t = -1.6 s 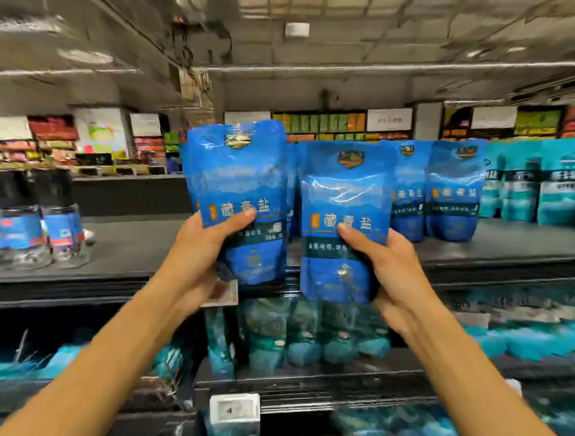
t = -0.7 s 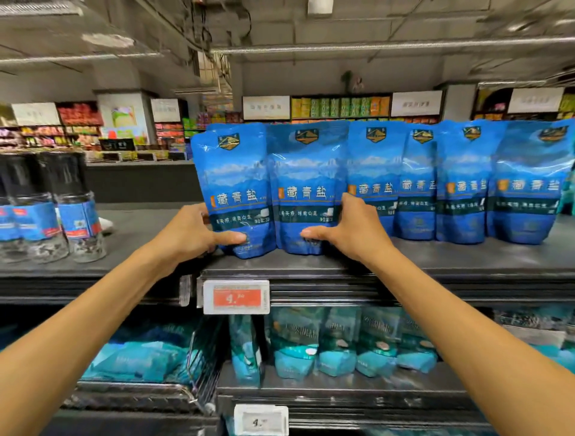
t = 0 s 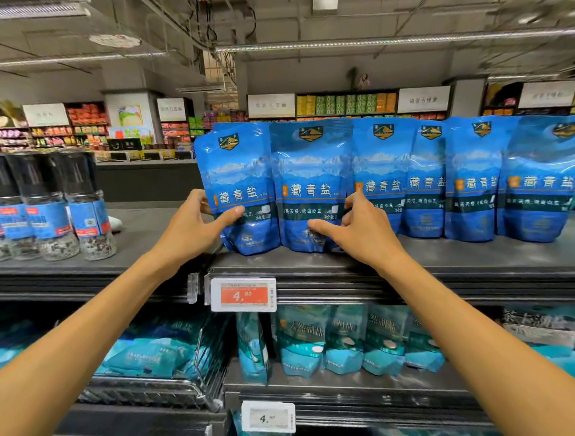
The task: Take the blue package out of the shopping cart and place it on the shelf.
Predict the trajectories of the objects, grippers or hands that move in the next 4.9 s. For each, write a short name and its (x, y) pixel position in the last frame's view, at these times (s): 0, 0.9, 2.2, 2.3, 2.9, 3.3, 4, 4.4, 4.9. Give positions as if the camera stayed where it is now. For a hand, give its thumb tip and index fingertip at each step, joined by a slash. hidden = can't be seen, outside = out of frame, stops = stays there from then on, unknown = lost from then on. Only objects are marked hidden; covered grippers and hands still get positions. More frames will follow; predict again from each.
blue salt pouch: (239, 189) (233, 162) (230, 178) (226, 179) (241, 184) stops
left hand: (240, 207)/(225, 200) (223, 174)/(228, 173) (234, 230)/(235, 212) (233, 236)/(232, 209) (252, 241)/(243, 208) (252, 239)/(246, 216) (251, 233)/(234, 215) (191, 191)/(194, 201) (429, 297)/(442, 314)
right hand: (307, 221)/(341, 212) (227, 186)/(233, 188) (229, 207)/(232, 196) (228, 214)/(231, 200) (255, 223)/(271, 196) (257, 213)/(280, 197) (254, 219)/(278, 218) (283, 214)/(293, 224) (514, 329)/(526, 346)

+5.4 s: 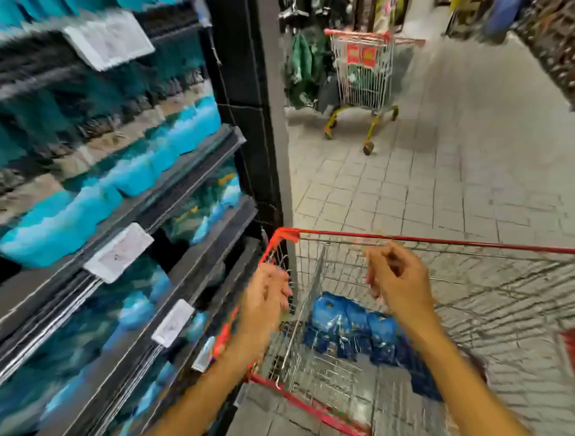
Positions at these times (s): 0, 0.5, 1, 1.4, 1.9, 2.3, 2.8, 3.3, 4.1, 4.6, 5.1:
blue salt pouch: (384, 338) (384, 338) (387, 334) (384, 336) (384, 339) (364, 320) (228, 317) hidden hidden hidden hidden
blue salt pouch: (420, 364) (420, 364) (425, 360) (425, 363) (418, 370) (412, 351) (332, 298) outside outside hidden hidden
left hand: (278, 275)/(287, 283) (358, 334)/(364, 338) (394, 350)/(376, 345) (397, 345)/(375, 344) (392, 341)/(384, 339) (365, 310)/(359, 306) (232, 308)/(234, 299) unknown
right hand: (370, 250)/(368, 264) (434, 358)/(436, 367) (418, 357)/(432, 372) (414, 365)/(421, 363) (414, 367)/(419, 364) (410, 346)/(415, 344) (328, 318)/(332, 289) outside outside outside outside

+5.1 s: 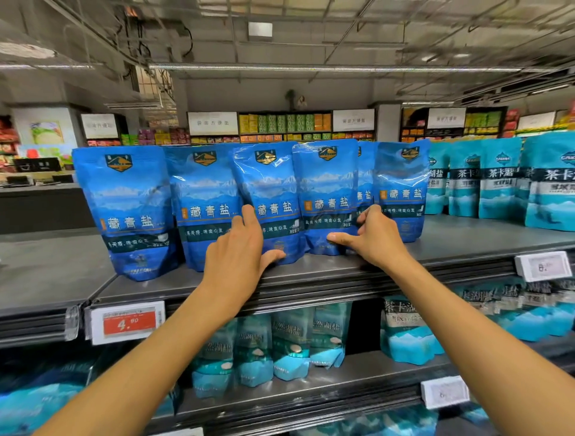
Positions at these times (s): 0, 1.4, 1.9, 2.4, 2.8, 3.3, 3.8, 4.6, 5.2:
left hand: (287, 249)/(249, 218) outside outside outside outside outside outside outside outside

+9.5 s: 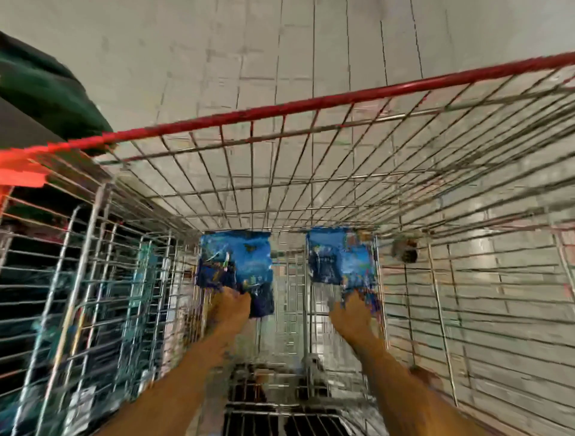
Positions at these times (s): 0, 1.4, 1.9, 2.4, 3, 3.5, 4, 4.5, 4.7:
blue salt pouch: (256, 277) (260, 295) (251, 308) (217, 302) hidden hidden hidden hidden hidden
blue salt pouch: (326, 255) (293, 300) (297, 323) (340, 337) hidden hidden hidden hidden hidden
left hand: (248, 292)/(245, 305) (275, 303)/(262, 300) (264, 315)/(256, 308) (242, 302)/(231, 281) unknown
right hand: (333, 299)/(336, 293) (280, 306)/(308, 303) (289, 331)/(297, 320) (323, 352)/(343, 305) unknown

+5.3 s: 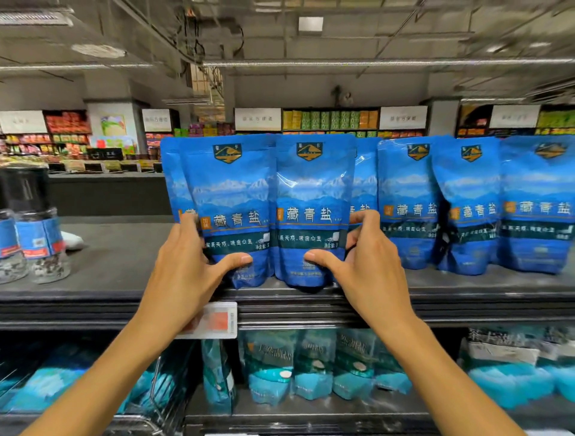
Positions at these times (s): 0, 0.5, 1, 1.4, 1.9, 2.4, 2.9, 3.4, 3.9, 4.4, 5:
left hand: (251, 257)/(210, 229) (246, 254)/(207, 225) (269, 266)/(265, 265) (506, 351)/(501, 350) outside outside outside outside outside outside outside
right hand: (303, 251)/(348, 225) (309, 253)/(347, 232) (374, 253)/(384, 248) outside unknown

